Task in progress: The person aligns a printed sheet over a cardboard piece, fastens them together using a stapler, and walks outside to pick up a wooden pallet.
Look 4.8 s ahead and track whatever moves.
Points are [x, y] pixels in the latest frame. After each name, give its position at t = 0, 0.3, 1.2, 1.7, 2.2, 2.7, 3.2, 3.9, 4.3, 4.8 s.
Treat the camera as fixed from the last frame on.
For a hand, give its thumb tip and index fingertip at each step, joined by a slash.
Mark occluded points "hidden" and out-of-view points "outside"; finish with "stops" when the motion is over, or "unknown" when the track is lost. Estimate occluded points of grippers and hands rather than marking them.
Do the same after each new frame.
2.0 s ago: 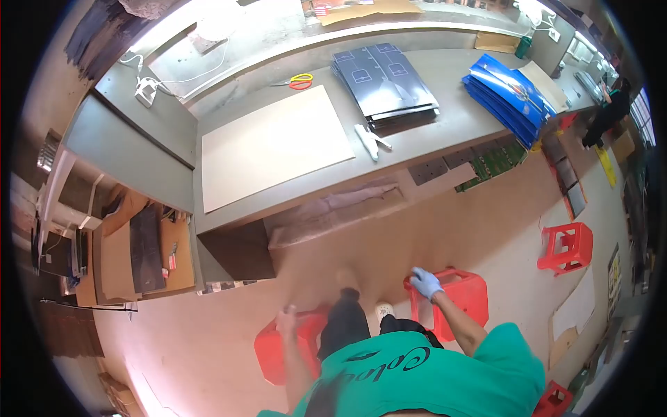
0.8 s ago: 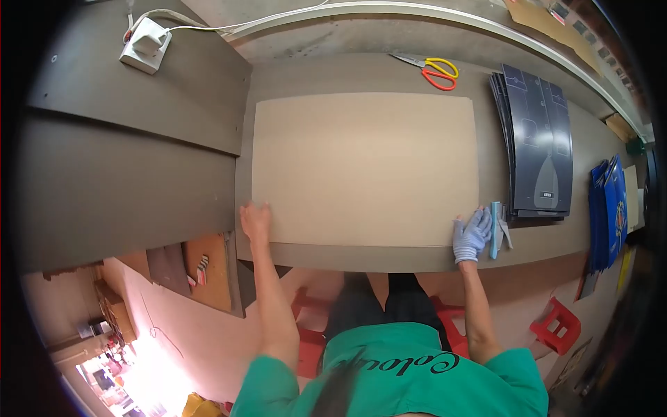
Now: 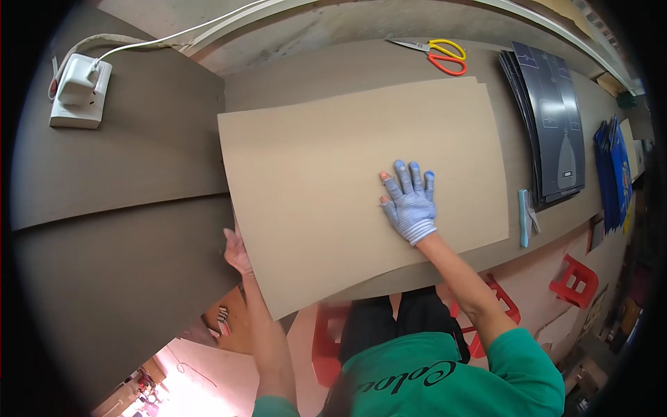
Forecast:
dark jacket-print sheet with brown backing: [360, 182] [382, 175] [330, 192] [329, 206] [320, 204] [329, 191] [327, 183] [333, 190] [327, 190] [403, 178]
left hand: [226, 231]/[248, 214] [292, 201]/[285, 168] [368, 197]/[326, 182] [363, 232]/[329, 223] [359, 228]/[323, 219] [361, 220]/[322, 214] [358, 202]/[317, 195] [359, 267]/[341, 252] [303, 282]/[295, 268] [391, 233]/[387, 199]

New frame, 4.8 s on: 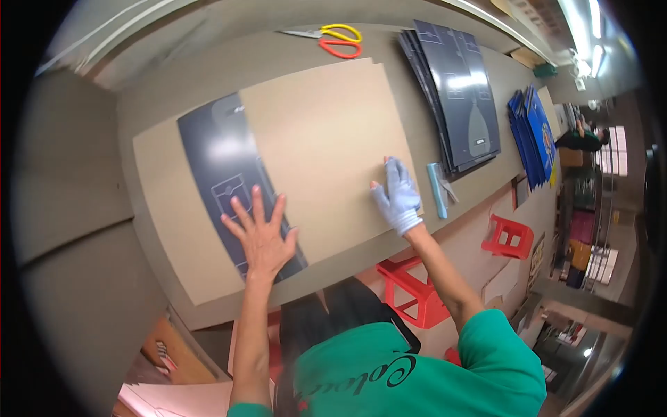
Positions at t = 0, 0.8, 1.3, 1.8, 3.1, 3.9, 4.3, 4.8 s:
dark jacket-print sheet with brown backing: [297, 172] [292, 165] [266, 175] stops
right hand: [375, 186]/[390, 161] [362, 187]/[367, 124] [281, 189]/[291, 146] [282, 147]/[290, 112] [296, 161]/[301, 125] [382, 187]/[377, 168] [324, 200]/[330, 167] [300, 145]/[301, 112]

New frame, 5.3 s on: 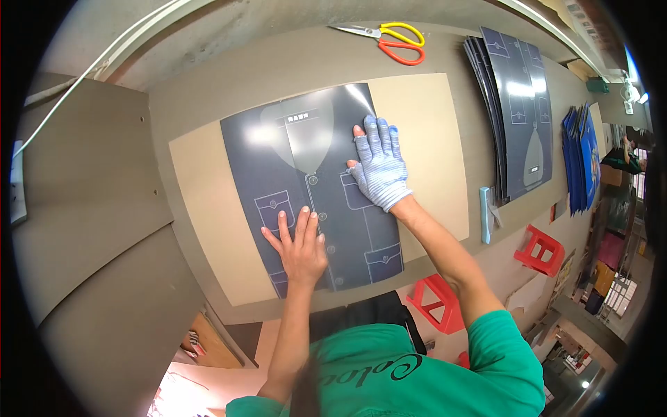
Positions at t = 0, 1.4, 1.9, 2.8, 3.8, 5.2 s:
dark jacket-print sheet with brown backing: [314, 188] [322, 185] [315, 188] [324, 208] [325, 211] [355, 218]
left hand: [321, 237]/[314, 217] [345, 220]/[335, 190] [346, 221]/[334, 190] [346, 222]/[338, 194] [349, 235]/[337, 207] [349, 291]/[347, 293]

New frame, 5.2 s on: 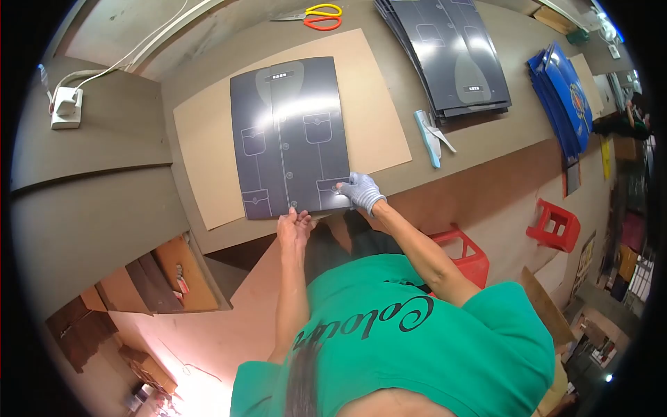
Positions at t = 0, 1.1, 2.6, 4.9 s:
light blue stapler: [431, 138] [431, 138] [337, 212] [364, 153]
left hand: [292, 206]/[292, 211] [289, 210]/[291, 216] [311, 200]/[313, 209] unknown
right hand: [337, 187]/[346, 191] [384, 133]/[386, 130] [326, 229]/[334, 224] unknown

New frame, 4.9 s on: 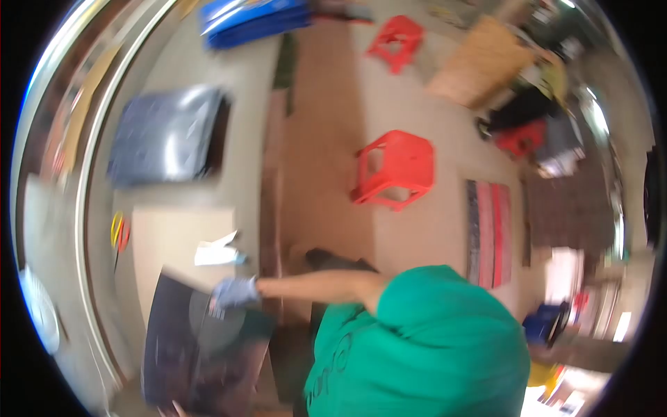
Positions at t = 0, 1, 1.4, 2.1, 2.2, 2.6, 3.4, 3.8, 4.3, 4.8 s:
dark jacket-print sheet with brown backing: hidden [218, 346] [211, 347] [204, 340] [205, 339] [205, 338] [200, 319] [207, 327] [173, 354] [132, 155]
light blue stapler: [219, 252] [218, 255] [235, 268] [268, 316] [263, 319] [257, 314] [265, 330] [267, 315] [210, 214] [209, 196]

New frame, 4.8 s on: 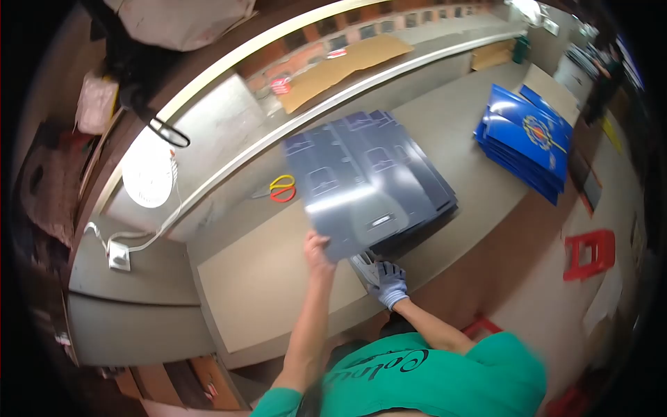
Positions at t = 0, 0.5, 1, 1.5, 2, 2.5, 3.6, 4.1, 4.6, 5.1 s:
dark jacket-print sheet with brown backing: [349, 182] [374, 176] [374, 176] hidden hidden hidden hidden hidden hidden hidden
light blue stapler: [367, 268] [367, 274] [356, 284] hidden hidden hidden hidden hidden hidden hidden
red plastic stool: [332, 410] [332, 410] [332, 410] [332, 410] [332, 410] outside outside hidden hidden hidden
left hand: [324, 241]/[320, 238] [346, 263]/[339, 251] unknown
right hand: [371, 285]/[380, 263] [368, 285]/[374, 262] [353, 300]/[351, 278] outside outside outside outside outside outside outside

